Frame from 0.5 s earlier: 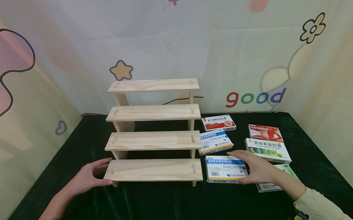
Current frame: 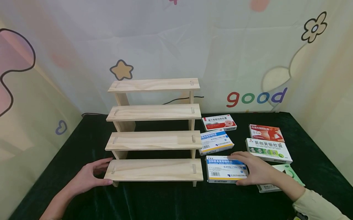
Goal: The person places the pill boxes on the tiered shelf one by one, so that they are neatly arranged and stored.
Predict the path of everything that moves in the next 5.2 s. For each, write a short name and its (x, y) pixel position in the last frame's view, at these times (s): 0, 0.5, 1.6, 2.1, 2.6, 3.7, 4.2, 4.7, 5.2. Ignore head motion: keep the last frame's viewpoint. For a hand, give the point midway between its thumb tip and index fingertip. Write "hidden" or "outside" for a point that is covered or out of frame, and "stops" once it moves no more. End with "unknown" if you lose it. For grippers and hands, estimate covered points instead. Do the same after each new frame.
blue and white pill box: (228, 169) (228, 169) (230, 156) (231, 144) (232, 132) (224, 111) (214, 102) (201, 93) (193, 86)
right hand: (229, 165) (229, 166) (231, 153) (233, 143) (234, 134) (228, 113) (219, 105) (208, 96) (200, 91)

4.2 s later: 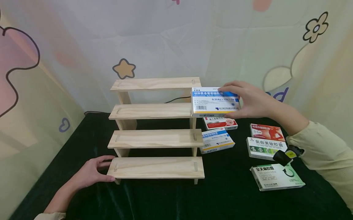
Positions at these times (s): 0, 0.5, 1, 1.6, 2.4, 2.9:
blue and white pill box: (216, 101) (203, 92) (195, 85) (182, 80) (167, 77) (159, 76)
right hand: (221, 104) (209, 95) (201, 90) (189, 85) (174, 82) (167, 82)

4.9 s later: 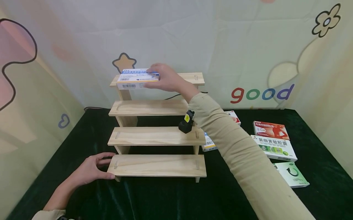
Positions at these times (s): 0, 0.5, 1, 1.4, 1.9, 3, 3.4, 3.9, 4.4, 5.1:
right hand: (149, 82) (146, 82) (146, 82) (146, 81) (155, 78) (182, 82) (193, 87) (206, 93) (217, 102) (223, 119)

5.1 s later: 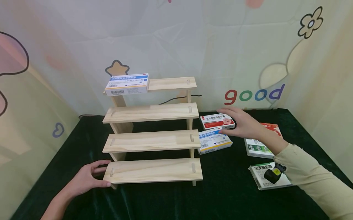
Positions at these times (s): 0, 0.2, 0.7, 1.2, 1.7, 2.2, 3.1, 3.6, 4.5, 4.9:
blue and white pill box: (213, 140) (213, 140) (213, 140) (213, 140) (211, 140) (210, 141) (215, 140) (219, 134) (224, 123) (224, 117)
right hand: (217, 121) (217, 125) (217, 133) (216, 135) (213, 137) (212, 138) (218, 138) (222, 132) (227, 123) (227, 118)

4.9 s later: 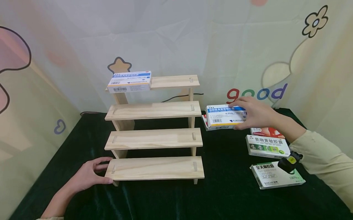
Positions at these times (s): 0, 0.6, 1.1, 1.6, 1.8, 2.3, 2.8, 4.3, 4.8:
blue and white pill box: (227, 116) (228, 106) (228, 96) (225, 87) (221, 85) (211, 80) (201, 78) (179, 76) (176, 78)
right hand: (230, 117) (230, 107) (230, 98) (228, 91) (225, 88) (215, 84) (206, 82) (185, 80) (182, 81)

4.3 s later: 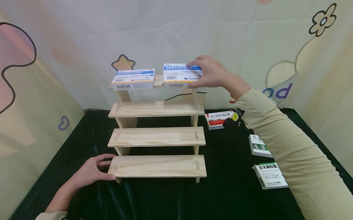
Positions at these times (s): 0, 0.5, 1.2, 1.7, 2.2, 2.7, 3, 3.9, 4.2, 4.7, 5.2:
right hand: (189, 79) (186, 80) (184, 79) (183, 79) (184, 79) (190, 78) (197, 79) (220, 90) (224, 94) (228, 102) (229, 109)

